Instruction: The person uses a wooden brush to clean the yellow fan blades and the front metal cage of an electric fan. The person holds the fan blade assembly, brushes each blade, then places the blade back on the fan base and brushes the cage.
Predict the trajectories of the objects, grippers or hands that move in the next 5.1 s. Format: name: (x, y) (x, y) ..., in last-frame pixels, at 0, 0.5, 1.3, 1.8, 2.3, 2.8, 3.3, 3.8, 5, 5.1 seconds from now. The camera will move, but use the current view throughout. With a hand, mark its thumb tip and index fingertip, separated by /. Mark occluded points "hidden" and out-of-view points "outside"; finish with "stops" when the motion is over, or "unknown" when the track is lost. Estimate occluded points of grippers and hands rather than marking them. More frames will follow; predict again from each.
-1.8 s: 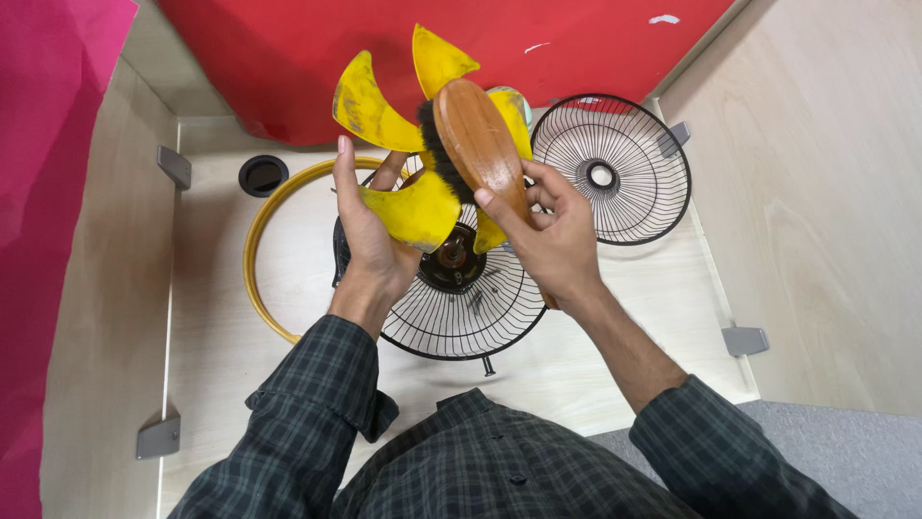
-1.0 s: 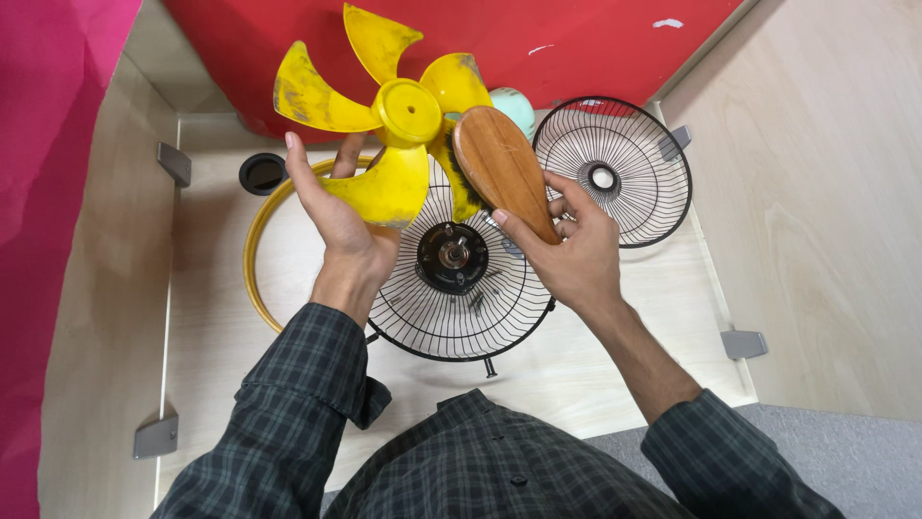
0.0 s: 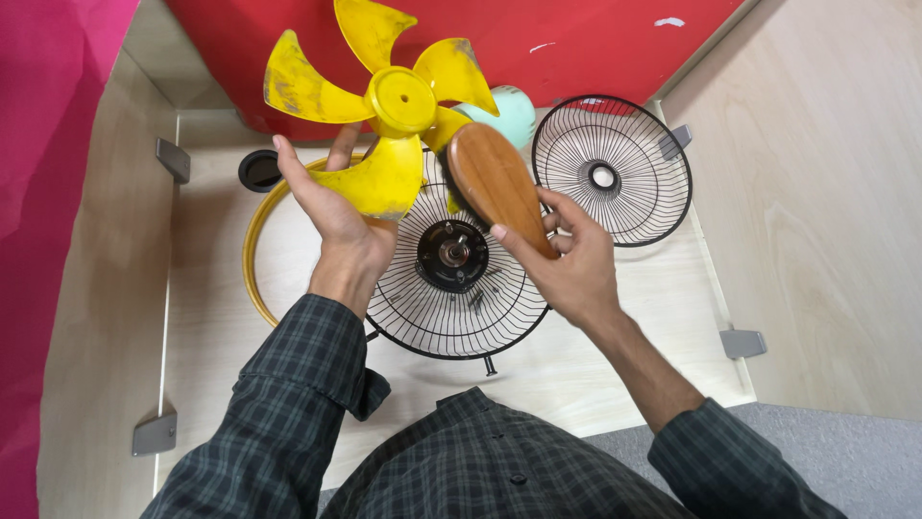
yellow five-blade fan propeller: (402, 101) (417, 106) (412, 102) (457, 125) (451, 124) (478, 127) (479, 131) (440, 118) (483, 158) (491, 160)
wooden brush with black bristles: (503, 199) (454, 209) (471, 217) (446, 205) (458, 216) (431, 205) (448, 215) (469, 217) (456, 165) (451, 161)
left hand: (274, 149)/(364, 120) (296, 140)/(387, 128) (287, 129)/(380, 103) (327, 146)/(420, 140) (341, 148)/(411, 135) (362, 154)/(428, 140) (371, 150)/(432, 144) (335, 129)/(371, 152) (375, 150)/(459, 145) (388, 152)/(462, 150)
right hand: (502, 235)/(531, 191) (466, 257)/(480, 204) (482, 267)/(493, 198) (460, 254)/(475, 191) (479, 268)/(485, 197) (451, 258)/(462, 192) (465, 269)/(475, 195) (487, 269)/(492, 197) (468, 212)/(481, 162) (459, 204)/(478, 155)

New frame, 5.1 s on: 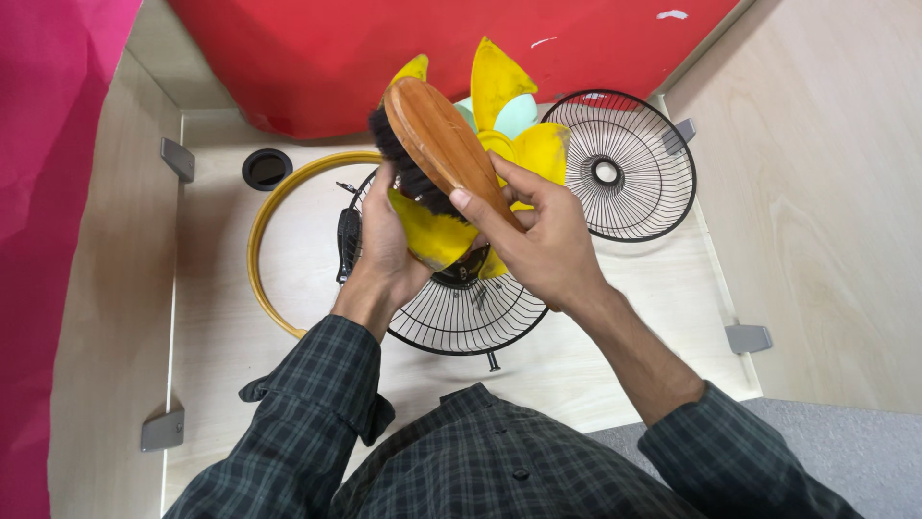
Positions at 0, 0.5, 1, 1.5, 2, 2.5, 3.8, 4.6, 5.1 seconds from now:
yellow five-blade fan propeller: (490, 154) (496, 152) (498, 162) (460, 166) (465, 193) (458, 189) (437, 166) (438, 159) (421, 126)
wooden brush with black bristles: (449, 156) (456, 142) (459, 150) (454, 168) (444, 167) (450, 192) (521, 158) (530, 165) (523, 184)
left hand: (387, 148)/(461, 145) (395, 149)/(459, 151) (377, 161)/(477, 179) (327, 142)/(440, 146) (357, 186)/(467, 196) (346, 182)/(454, 188) (329, 166)/(405, 164) (320, 161)/(402, 157) (362, 160)/(390, 143)
right hand: (458, 199)/(477, 149) (458, 175)/(485, 121) (460, 170)/(490, 127) (456, 193)/(473, 141) (455, 195)/(472, 141) (459, 220)/(473, 166) (530, 188)/(548, 143) (550, 189)/(559, 157) (543, 214)/(549, 181)

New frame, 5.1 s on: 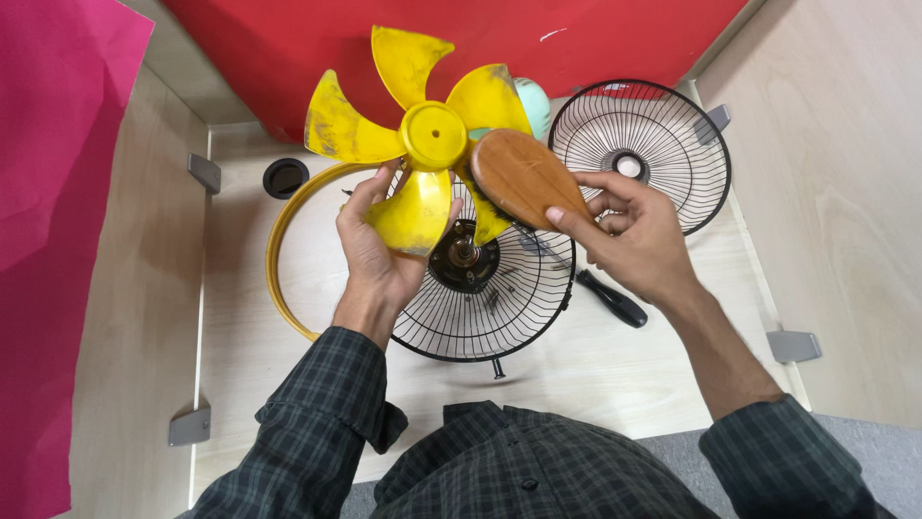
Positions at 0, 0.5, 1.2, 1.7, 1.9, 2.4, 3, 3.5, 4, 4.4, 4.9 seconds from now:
yellow five-blade fan propeller: (434, 136) (424, 112) (446, 153) (486, 187) (487, 187) (491, 189) (486, 187) (484, 138) (545, 120) (511, 128) (502, 126)
wooden brush with black bristles: (537, 189) (537, 219) (545, 175) (526, 130) (534, 131) (542, 124) (507, 138) (570, 154) (594, 203) (610, 176) (579, 192)
left hand: (376, 173)/(405, 154) (357, 154)/(393, 138) (380, 185)/(419, 170) (412, 199)/(458, 191) (414, 202)/(458, 196) (416, 203)/(459, 197) (412, 199)/(460, 189) (476, 190)/(464, 140) (569, 219)/(543, 134) (474, 165)/(493, 161) (467, 195)/(485, 197)
right hand: (558, 219)/(565, 183) (558, 245)/(566, 213) (562, 200)/(561, 183) (528, 154)/(555, 119) (524, 156)/(547, 120) (535, 150)/(557, 112) (506, 172)/(531, 127) (558, 133)/(538, 147) (669, 121)/(556, 115) (601, 174)/(561, 151) (591, 180)/(550, 162)

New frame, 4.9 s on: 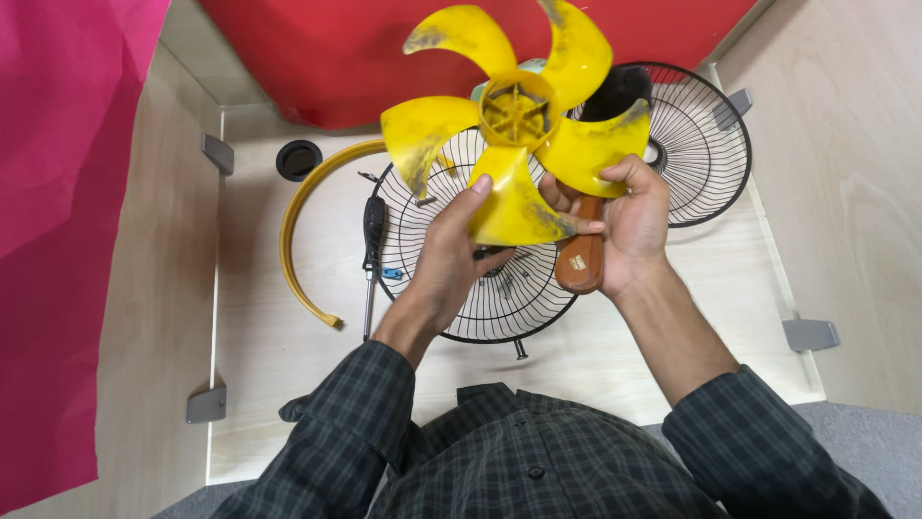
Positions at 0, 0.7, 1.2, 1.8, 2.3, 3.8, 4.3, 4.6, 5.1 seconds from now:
yellow five-blade fan propeller: (517, 111) (415, 128) (422, 139) (413, 142) (422, 145) (379, 112) (415, 127) (373, 107) (410, 125)
wooden brush with black bristles: (595, 180) (580, 162) (536, 159) (511, 174) (554, 142) (510, 194) (488, 193) (530, 191) (494, 193)
left hand: (481, 182)/(497, 185) (429, 147)/(442, 142) (433, 164)/(453, 164) (427, 167)/(449, 175) (433, 172)/(453, 170) (322, 113)/(404, 94) (364, 134)/(444, 122) (316, 117)/(398, 91) (358, 129)/(435, 115)
right hand: (608, 167)/(565, 149) (591, 139)/(565, 170) (533, 185)/(563, 153) (512, 203)/(527, 158) (552, 150)/(565, 129) (499, 209)/(528, 189) (470, 218)/(500, 174) (513, 206)/(540, 183) (479, 209)/(505, 187)

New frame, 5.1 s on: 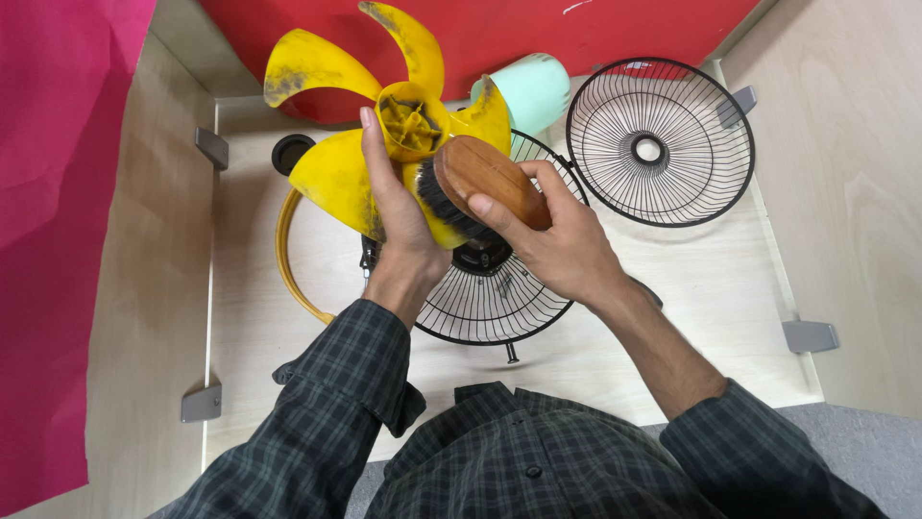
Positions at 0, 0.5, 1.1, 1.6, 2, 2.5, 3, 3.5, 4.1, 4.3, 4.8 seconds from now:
yellow five-blade fan propeller: (411, 121) (410, 111) (412, 131) (431, 144) (436, 155) (460, 160) (489, 187) (471, 188) (468, 181) (455, 168) (435, 170)
wooden brush with black bristles: (494, 190) (491, 190) (536, 161) (545, 148) (519, 165) (525, 126) (545, 110) (583, 138) (589, 146) (580, 157) (567, 179)
left hand: (359, 125)/(436, 111) (353, 112)/(440, 106) (413, 129)/(441, 137) (429, 148)/(459, 158) (439, 164)/(469, 181) (459, 175)/(482, 193) (482, 204)/(491, 220) (471, 199)/(476, 205) (366, 171)/(444, 174) (328, 158)/(433, 153) (394, 181)/(433, 182)
right hand: (479, 206)/(506, 185) (483, 204)/(504, 194) (533, 182)/(561, 139) (542, 168)/(572, 124) (530, 213)/(552, 138) (532, 151)/(566, 110) (540, 129)/(569, 82) (553, 159)/(592, 143) (563, 175)/(586, 152) (548, 181)/(568, 172) (529, 203)/(560, 187)

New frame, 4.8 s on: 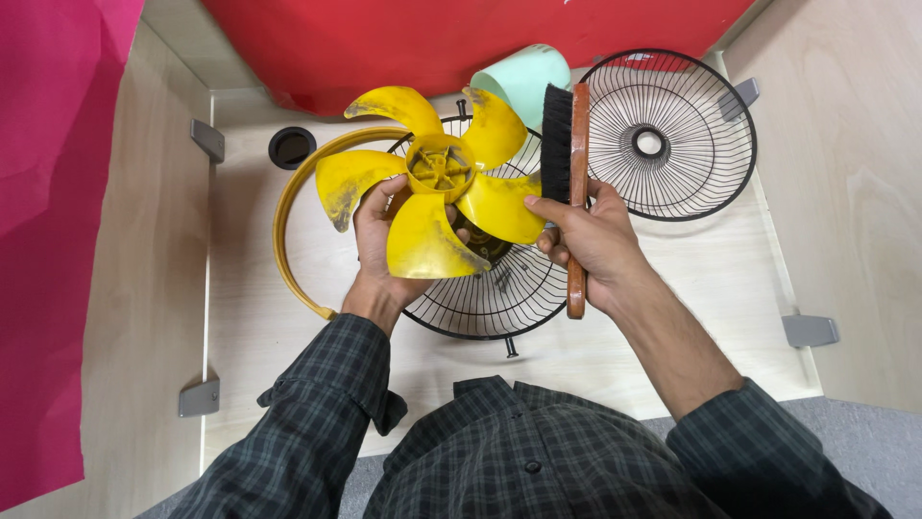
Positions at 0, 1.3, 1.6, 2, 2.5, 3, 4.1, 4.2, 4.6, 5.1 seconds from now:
yellow five-blade fan propeller: (439, 167) (439, 168) (427, 167) (437, 161) (439, 161) (452, 159) (444, 157) (449, 157) (474, 166) (441, 146)
wooden brush with black bristles: (572, 177) (547, 139) (522, 163) (555, 124) (532, 141) (555, 133) (568, 132) (550, 141) (580, 104) (569, 140)
left hand: (398, 177)/(438, 179) (394, 167)/(440, 152) (384, 169)/(435, 153) (389, 159)/(446, 143) (393, 152)/(446, 135) (404, 147)/(461, 124) (399, 147)/(454, 124) (401, 154)/(450, 131) (429, 154)/(487, 132) (395, 136)/(451, 107)
right hand: (534, 201)/(564, 185) (564, 194)/(581, 139) (548, 222)/(557, 168) (572, 201)/(590, 133) (555, 214)/(569, 150) (572, 201)/(588, 141) (587, 208)/(599, 149) (572, 218)/(587, 159) (591, 171)/(615, 120) (585, 209)/(605, 154)

